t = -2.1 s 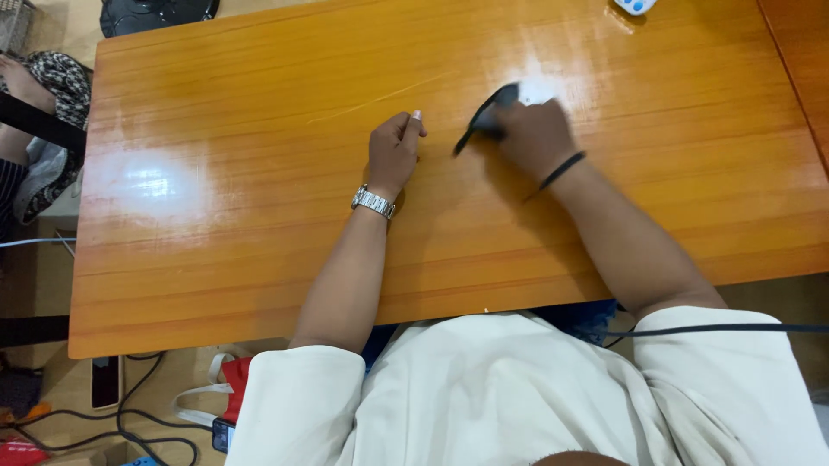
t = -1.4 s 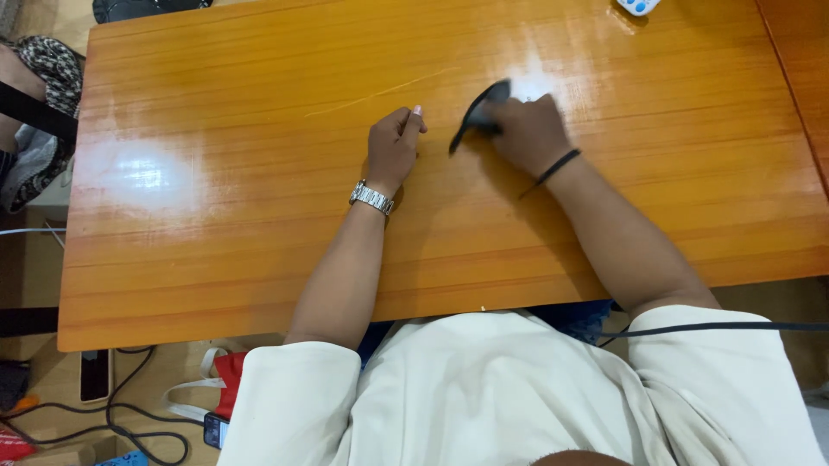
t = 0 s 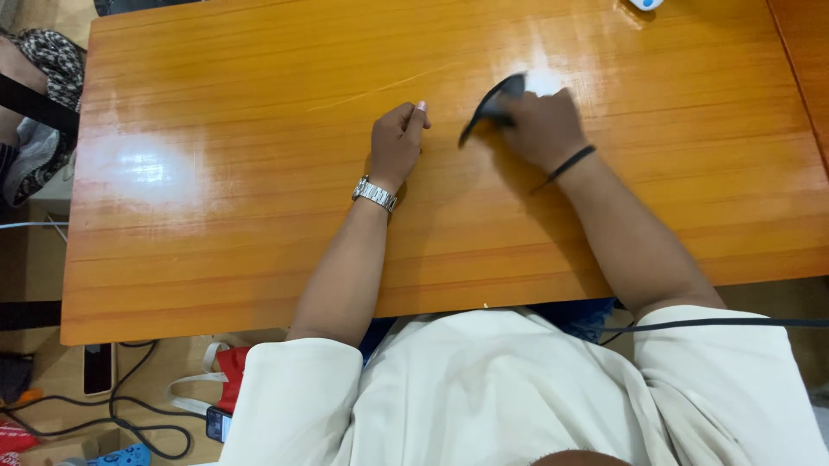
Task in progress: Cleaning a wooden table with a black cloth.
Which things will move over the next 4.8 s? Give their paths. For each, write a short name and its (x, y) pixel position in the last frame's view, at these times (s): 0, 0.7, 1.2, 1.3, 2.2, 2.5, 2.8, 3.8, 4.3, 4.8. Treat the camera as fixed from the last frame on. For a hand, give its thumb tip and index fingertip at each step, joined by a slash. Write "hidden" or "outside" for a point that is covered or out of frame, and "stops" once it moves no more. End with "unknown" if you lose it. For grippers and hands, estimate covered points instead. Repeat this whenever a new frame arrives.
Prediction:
black cloth: (499, 104) (507, 99) (447, 164) (502, 100) (479, 121) (423, 207) (514, 94) (422, 215) (496, 108) (476, 126)
right hand: (494, 127)/(491, 110) (507, 122)/(504, 100) (469, 186)/(450, 171) (500, 131)/(488, 109) (486, 147)/(472, 125) (444, 228)/(408, 214) (515, 113)/(510, 90) (448, 225)/(412, 210) (497, 135)/(488, 112) (488, 148)/(467, 127)

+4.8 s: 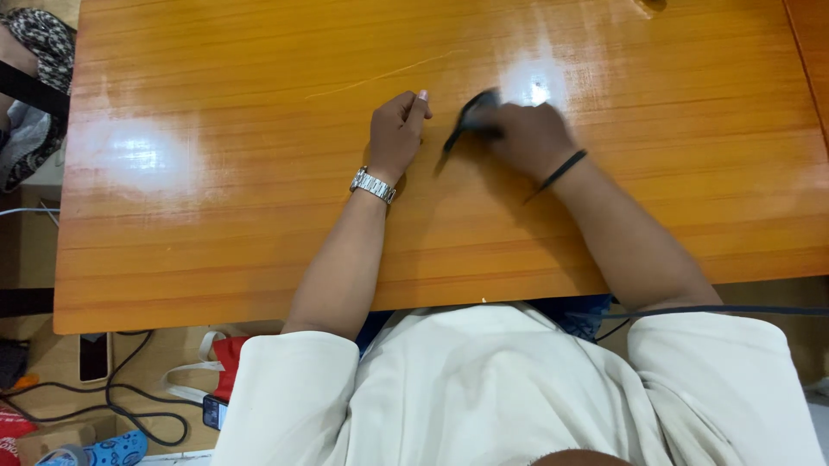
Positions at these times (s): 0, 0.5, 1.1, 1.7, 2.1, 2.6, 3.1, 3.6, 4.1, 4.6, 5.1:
black cloth: (479, 119) (417, 231) (425, 211) (471, 132) (467, 135) (415, 226) (456, 147) (501, 100) (426, 202) (427, 203) (493, 108)
right hand: (491, 142)/(470, 120) (446, 246)/(406, 236) (455, 217)/(422, 206) (485, 159)/(461, 138) (479, 162)/(459, 143) (440, 239)/(402, 232) (479, 171)/(452, 156) (506, 122)/(493, 102) (452, 215)/(417, 207) (454, 220)/(416, 210) (502, 137)/(487, 107)

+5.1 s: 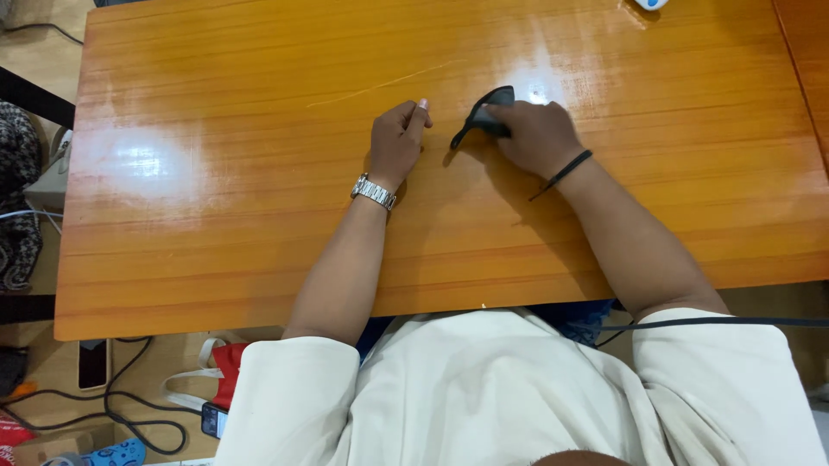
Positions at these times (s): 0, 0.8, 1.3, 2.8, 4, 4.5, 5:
black cloth: (492, 114) (476, 125) (472, 126) (486, 115) (419, 226) (483, 117) (481, 120)
right hand: (501, 142)/(486, 113) (480, 153)/(476, 136) (486, 149)/(466, 129) (498, 136)/(482, 116) (447, 235)/(409, 223) (481, 143)/(478, 119) (490, 147)/(480, 117)

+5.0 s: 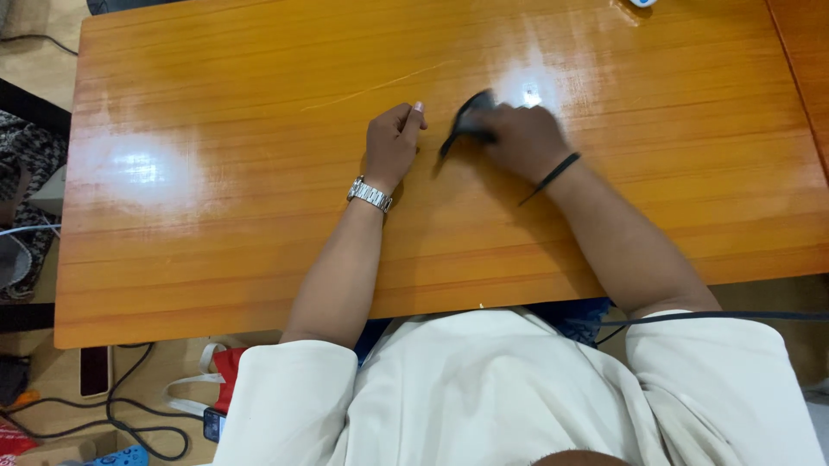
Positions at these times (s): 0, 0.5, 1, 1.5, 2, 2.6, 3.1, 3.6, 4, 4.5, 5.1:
black cloth: (475, 120) (414, 220) (462, 134) (490, 103) (415, 219) (418, 205) (478, 110) (488, 104) (419, 202) (471, 118) (504, 90)
right hand: (485, 147)/(474, 118) (440, 231)/(402, 222) (479, 152)/(462, 135) (495, 127)/(485, 103) (441, 229)/(404, 220) (445, 214)/(415, 202) (488, 135)/(480, 98) (490, 139)/(487, 96) (439, 226)/(411, 198) (476, 155)/(465, 114) (501, 123)/(503, 84)

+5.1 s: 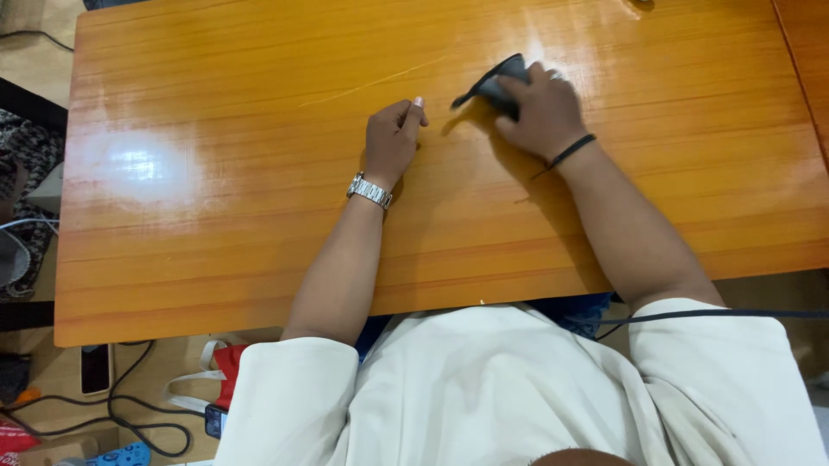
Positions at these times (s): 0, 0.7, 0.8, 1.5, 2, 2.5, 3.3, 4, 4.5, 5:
black cloth: (505, 87) (489, 101) (445, 151) (426, 182) (497, 96) (465, 119) (528, 74) (515, 71) (438, 157) (425, 199)
left hand: (420, 99)/(423, 129) (420, 100)/(422, 130) (420, 100)/(421, 129) (420, 99)/(420, 127) (420, 101)/(422, 130) (420, 100)/(421, 129) (421, 100)/(422, 129) (417, 99)/(420, 126) (374, 86)/(388, 110) (406, 95)/(407, 105)
right hand: (502, 120)/(504, 81) (486, 139)/(484, 96) (456, 190)/(438, 153) (443, 217)/(424, 183) (496, 131)/(498, 85) (478, 158)/(465, 110) (516, 115)/(525, 67) (515, 112)/(501, 67) (461, 180)/(416, 156) (446, 230)/(394, 208)

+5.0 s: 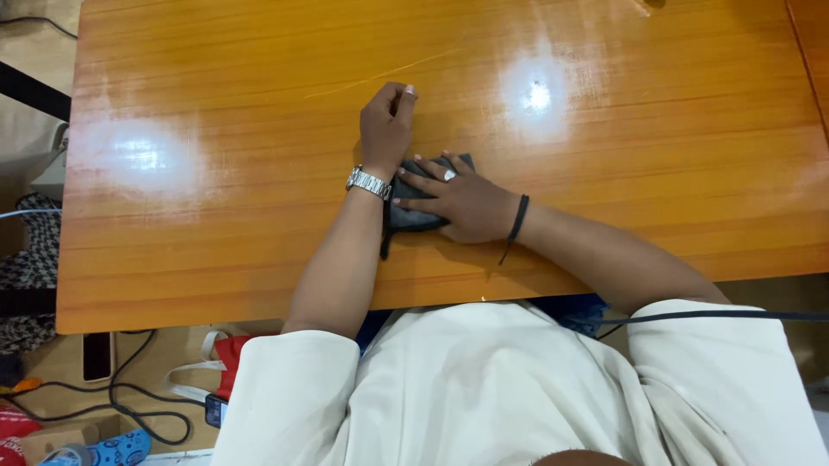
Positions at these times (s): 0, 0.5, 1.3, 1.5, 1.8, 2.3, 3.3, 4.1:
black cloth: (429, 193) (478, 111) (431, 196) (460, 144) (482, 116) (522, 81) (458, 149) (433, 179)
right hand: (449, 225)/(397, 202) (491, 150)/(458, 111) (448, 221)/(401, 202) (479, 166)/(435, 145) (487, 141)/(456, 117) (524, 111)/(488, 78) (471, 182)/(433, 152) (424, 207)/(406, 180)

